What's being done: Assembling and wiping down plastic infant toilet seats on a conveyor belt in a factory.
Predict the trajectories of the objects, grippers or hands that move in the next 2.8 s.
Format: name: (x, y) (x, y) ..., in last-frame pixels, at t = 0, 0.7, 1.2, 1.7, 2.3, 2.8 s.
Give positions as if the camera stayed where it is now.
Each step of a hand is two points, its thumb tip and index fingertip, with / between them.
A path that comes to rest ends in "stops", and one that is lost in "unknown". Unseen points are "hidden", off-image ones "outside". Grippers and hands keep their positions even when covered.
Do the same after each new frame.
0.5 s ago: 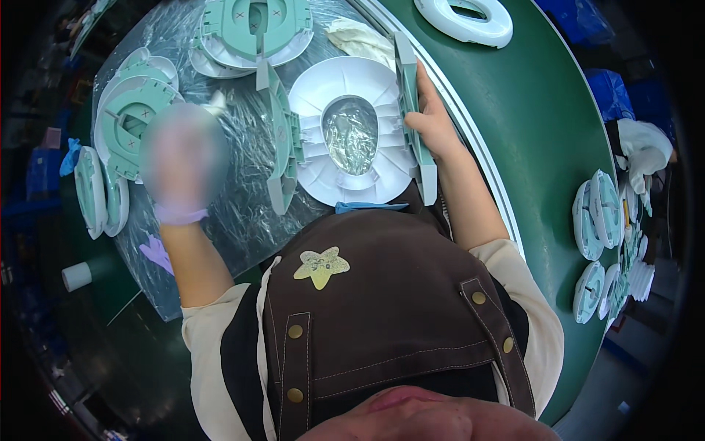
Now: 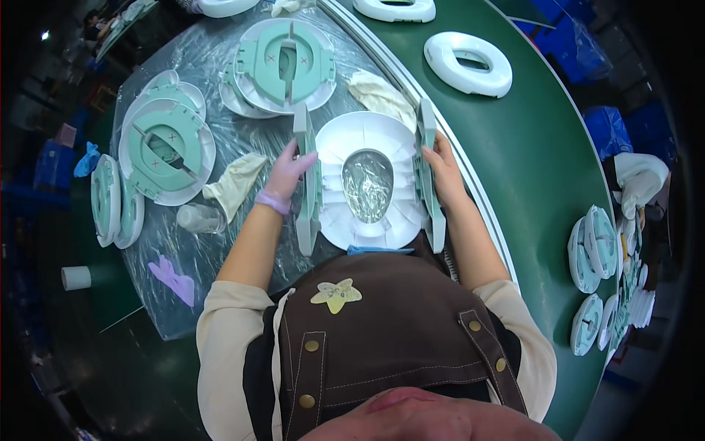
white infant toilet seat with green folding legs: (368, 183) (370, 148) (370, 181) (367, 183) (368, 184) (376, 184)
left hand: (312, 152)/(302, 135) (306, 193)/(291, 163) (332, 143)/(319, 114) (327, 116)/(326, 130) (330, 165)/(330, 138) (331, 201)/(313, 161)
right hand: (423, 152)/(426, 129) (440, 201)/(458, 155) (386, 141)/(402, 130) (373, 153)/(390, 122) (414, 165)/(423, 141) (448, 167)/(434, 179)

